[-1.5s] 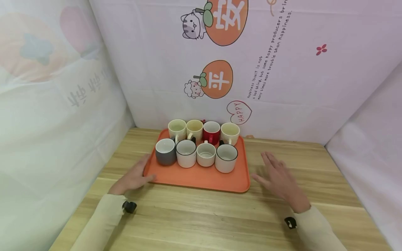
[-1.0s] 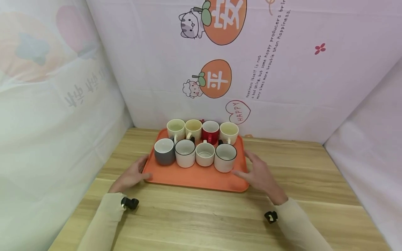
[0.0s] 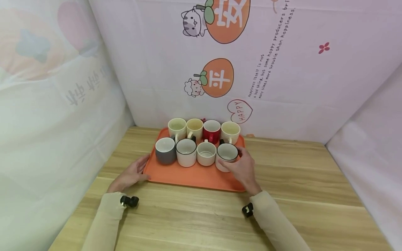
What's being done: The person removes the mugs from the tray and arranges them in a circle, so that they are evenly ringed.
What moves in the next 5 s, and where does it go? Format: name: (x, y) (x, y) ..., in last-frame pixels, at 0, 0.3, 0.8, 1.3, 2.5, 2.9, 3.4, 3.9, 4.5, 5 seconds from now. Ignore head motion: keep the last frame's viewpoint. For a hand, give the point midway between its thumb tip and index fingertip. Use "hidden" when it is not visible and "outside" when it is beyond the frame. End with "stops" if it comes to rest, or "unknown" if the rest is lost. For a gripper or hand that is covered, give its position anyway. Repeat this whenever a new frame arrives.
white mug with black rim: (227, 158) (227, 158) (233, 160) (259, 156) (289, 145) stops
right hand: (230, 155) (230, 154) (238, 156) (265, 151) (297, 141) (296, 143) (297, 135) (265, 141) (223, 150) (210, 152)

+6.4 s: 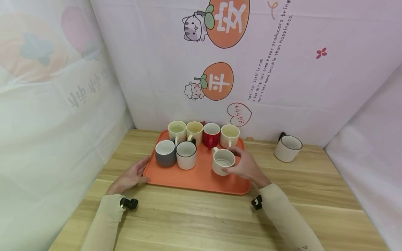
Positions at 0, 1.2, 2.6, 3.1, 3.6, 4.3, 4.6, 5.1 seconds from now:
short off-white cup: (223, 162) (271, 162) (272, 155) stops
right hand: (227, 160) (277, 160) (278, 158) (283, 152) (250, 148) (200, 149) (193, 151) (189, 151)

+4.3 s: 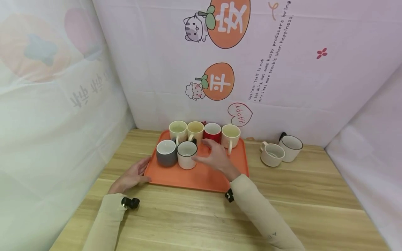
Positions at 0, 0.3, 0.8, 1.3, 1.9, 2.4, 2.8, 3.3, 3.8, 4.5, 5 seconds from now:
white mug with black rim: (187, 155) (187, 155) (187, 155) (192, 160) (227, 169) (281, 174) (303, 178) (309, 170) (312, 161) (310, 156) (310, 155)
right hand: (201, 149) (194, 151) (190, 151) (196, 155) (231, 165) (286, 170) (309, 173) (317, 166) (325, 160) (323, 155) (315, 144)

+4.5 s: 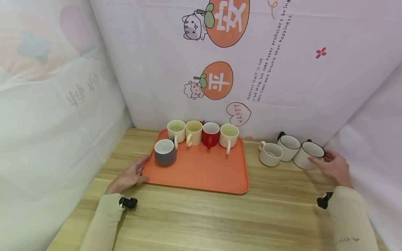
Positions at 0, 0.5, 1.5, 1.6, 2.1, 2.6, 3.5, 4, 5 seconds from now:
gray mug: (165, 153) (165, 153) (165, 153) (165, 153) (165, 153) (164, 152) (164, 156) (172, 165) (253, 173)
right hand: (322, 154) (313, 144) (205, 151) (197, 151) (171, 151) (166, 150) (166, 153) (174, 160) (256, 170)

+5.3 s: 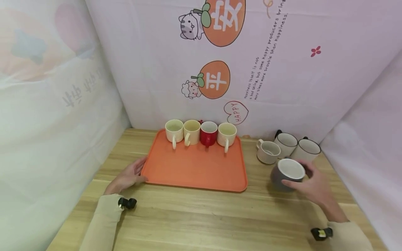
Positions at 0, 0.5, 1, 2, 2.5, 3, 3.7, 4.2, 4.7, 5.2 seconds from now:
gray mug: (288, 175) (330, 173) (329, 171) (326, 169) stops
cream mug with large handle: (227, 135) (227, 135) (227, 135) (227, 135) (227, 135) (227, 135) (227, 135) (226, 134) (227, 139) (233, 147)
right hand: (292, 170) (336, 169) (337, 166) (334, 165) (320, 149) (258, 145) (233, 140) (229, 141) (238, 144) (250, 153)

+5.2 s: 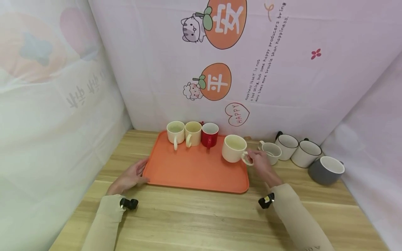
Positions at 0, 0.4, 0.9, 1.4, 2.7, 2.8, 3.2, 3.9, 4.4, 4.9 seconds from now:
cream mug with large handle: (234, 149) (254, 160) (303, 179) (332, 190) stops
right hand: (251, 154) (276, 165) (330, 185) (364, 199) (359, 196) (358, 195) (354, 179) (261, 146) (221, 145) (211, 140)

